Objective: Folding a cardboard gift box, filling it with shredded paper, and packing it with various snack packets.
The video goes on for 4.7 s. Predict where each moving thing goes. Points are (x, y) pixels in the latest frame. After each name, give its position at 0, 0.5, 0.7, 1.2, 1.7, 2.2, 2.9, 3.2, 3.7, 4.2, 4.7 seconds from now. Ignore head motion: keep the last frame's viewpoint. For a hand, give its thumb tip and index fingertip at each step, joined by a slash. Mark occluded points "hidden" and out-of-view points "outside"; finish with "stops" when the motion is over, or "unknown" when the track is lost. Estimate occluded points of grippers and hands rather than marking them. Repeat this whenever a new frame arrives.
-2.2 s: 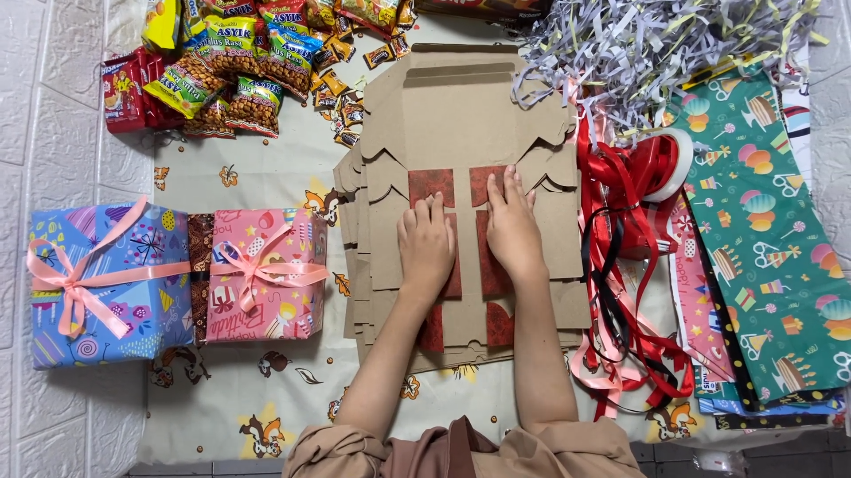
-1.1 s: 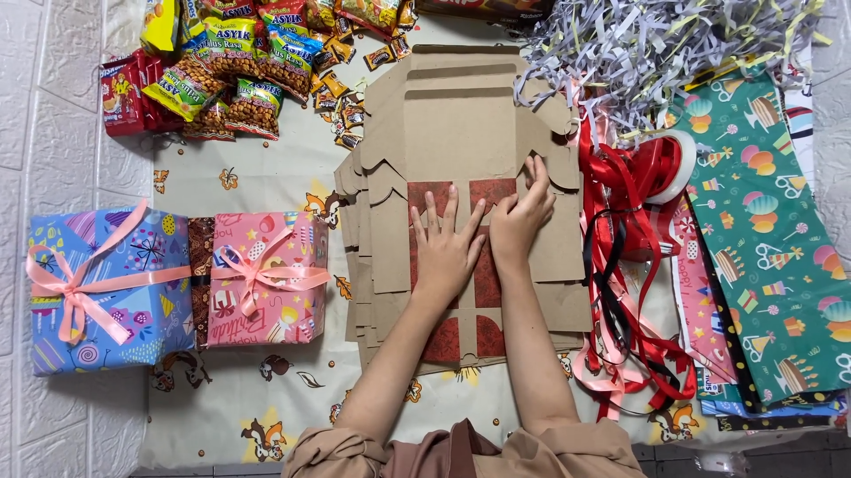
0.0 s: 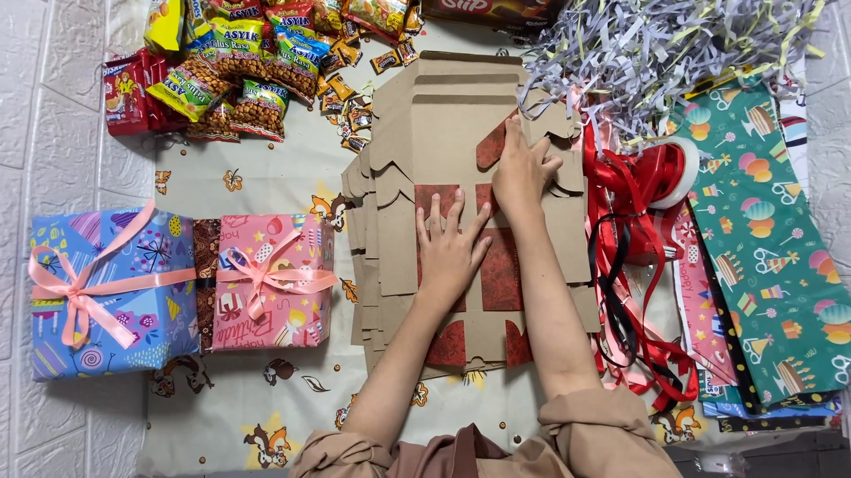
brown cardboard gift box with red flaps: (469, 239) (473, 233) (473, 235) (467, 230) (467, 230) (465, 226) (461, 227) (464, 227) (462, 233) (457, 240) (480, 215)
left hand: (491, 237)/(489, 207) (484, 234)/(483, 210) (484, 234)/(472, 214) (432, 197)/(413, 178) (459, 186)/(437, 173) (445, 143)/(431, 135) (456, 146)/(423, 135) (446, 171)/(430, 139) (441, 174)/(422, 140) (421, 173)/(418, 141) (443, 233)/(420, 157)
right hand: (514, 170)/(510, 123) (489, 168)/(495, 142) (477, 173)/(496, 142) (475, 170)/(494, 137) (473, 170)/(492, 136) (473, 168)/(492, 135) (473, 168)/(491, 136) (474, 169)/(491, 136) (487, 173)/(489, 141) (491, 199)/(494, 147) (531, 208)/(564, 150)

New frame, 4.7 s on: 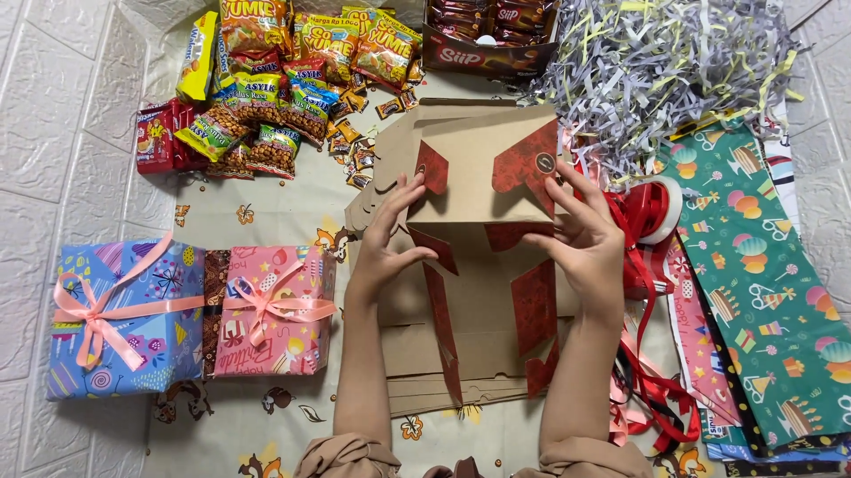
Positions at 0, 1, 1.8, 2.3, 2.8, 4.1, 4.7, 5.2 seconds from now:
brown cardboard gift box with red flaps: (479, 239) (465, 236) stops
left hand: (445, 256)/(424, 186) (425, 203)/(417, 189) (455, 222)/(434, 192) (457, 240)/(444, 213) stops
right hand: (527, 234)/(555, 180) (507, 196)/(515, 192) (463, 219)/(484, 189) stops

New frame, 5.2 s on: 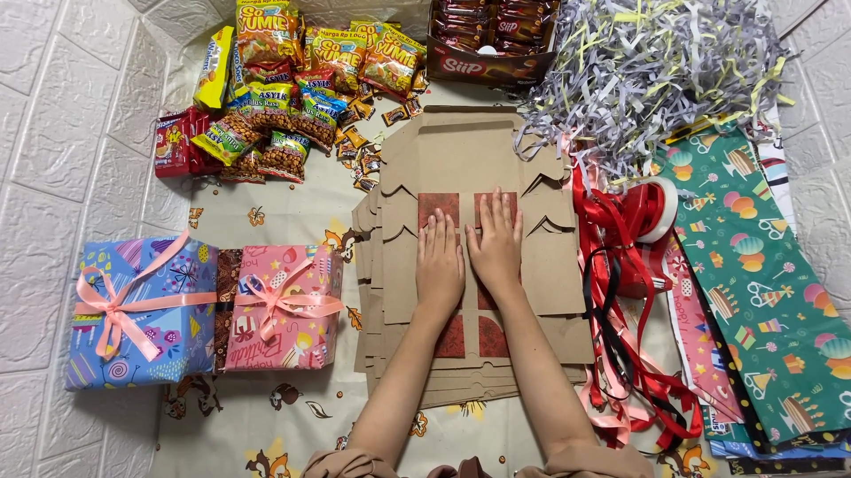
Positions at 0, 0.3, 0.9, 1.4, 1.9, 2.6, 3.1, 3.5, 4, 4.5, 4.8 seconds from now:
brown cardboard gift box with red flaps: (467, 243) (468, 244) (468, 244) (467, 245) (466, 243) (466, 248) (465, 234) (462, 233) (471, 228) (480, 229) (484, 230)
left hand: (458, 248)/(449, 216) (458, 247)/(449, 216) (458, 247)/(448, 217) (457, 248)/(448, 218) (455, 245)/(447, 216) (454, 249)/(445, 216) (407, 270)/(418, 255) (407, 267)/(402, 241) (411, 262)/(412, 258) (418, 268)/(418, 283) (427, 272)/(427, 287)
right hand: (467, 227)/(483, 196) (466, 227)/(482, 196) (467, 228)/(483, 197) (466, 228)/(482, 198) (470, 236)/(479, 207) (471, 325)/(477, 294) (475, 298)/(474, 271) (412, 371)/(417, 293) (440, 322)/(435, 288) (441, 313)/(433, 280) (448, 307)/(444, 272)

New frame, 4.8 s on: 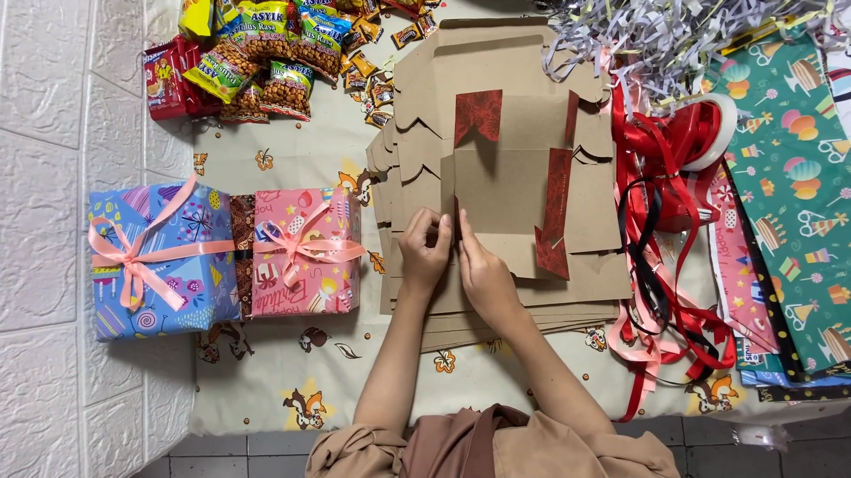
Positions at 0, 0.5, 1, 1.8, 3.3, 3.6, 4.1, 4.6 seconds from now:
left hand: (445, 213)/(444, 230) (448, 216)/(459, 215) (431, 215)/(455, 224) (422, 228)/(452, 228) (501, 238)/(516, 246) (506, 242)/(519, 249) stops
right hand: (467, 251)/(463, 213) (464, 235)/(465, 196) (463, 244)/(465, 213) (599, 214)/(610, 186) (617, 219)/(631, 188) (605, 212)/(609, 189) (565, 208)/(576, 181) (563, 197)/(563, 190)

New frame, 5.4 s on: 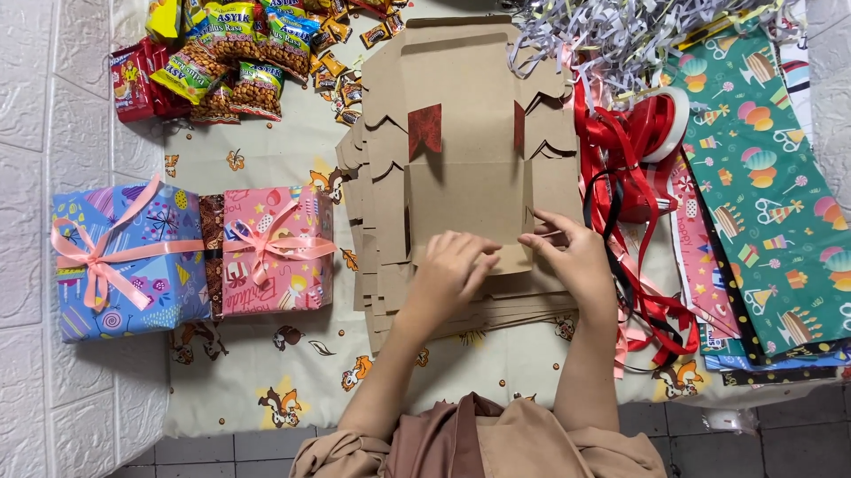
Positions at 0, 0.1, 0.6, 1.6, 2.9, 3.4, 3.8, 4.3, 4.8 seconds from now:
left hand: (497, 259)/(496, 248) (523, 277)/(519, 249) (526, 236)/(516, 220) (452, 215)/(457, 196) (407, 220)/(378, 194) (408, 211)/(406, 213) stops
right hand: (522, 239)/(536, 213) (520, 236)/(532, 213) (531, 224)/(527, 213) (518, 224)/(540, 192) (543, 197)/(549, 172) (423, 145)/(418, 136) (436, 137)/(437, 122) (417, 175)/(423, 172) (410, 200)/(414, 193)

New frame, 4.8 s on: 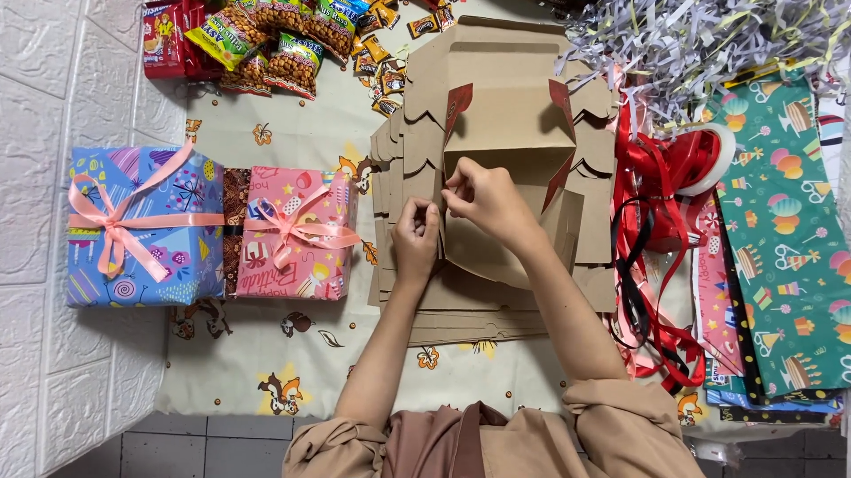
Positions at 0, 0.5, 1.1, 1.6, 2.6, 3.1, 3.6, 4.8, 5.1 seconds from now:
left hand: (434, 206)/(436, 209) (436, 204)/(441, 211) (443, 203)/(440, 199) (457, 205)/(442, 183) (583, 175)/(579, 166) (593, 184)/(590, 183) (594, 178)/(588, 181) (462, 203)/(438, 163) (471, 214)/(445, 163)
right hand: (449, 195)/(453, 189) (454, 222)/(457, 223) (588, 198)/(593, 177) (588, 225)/(586, 206) (598, 205)/(585, 187) (588, 204)/(582, 185) (589, 207)/(579, 183) (580, 186)/(597, 149) (573, 193)/(590, 155)

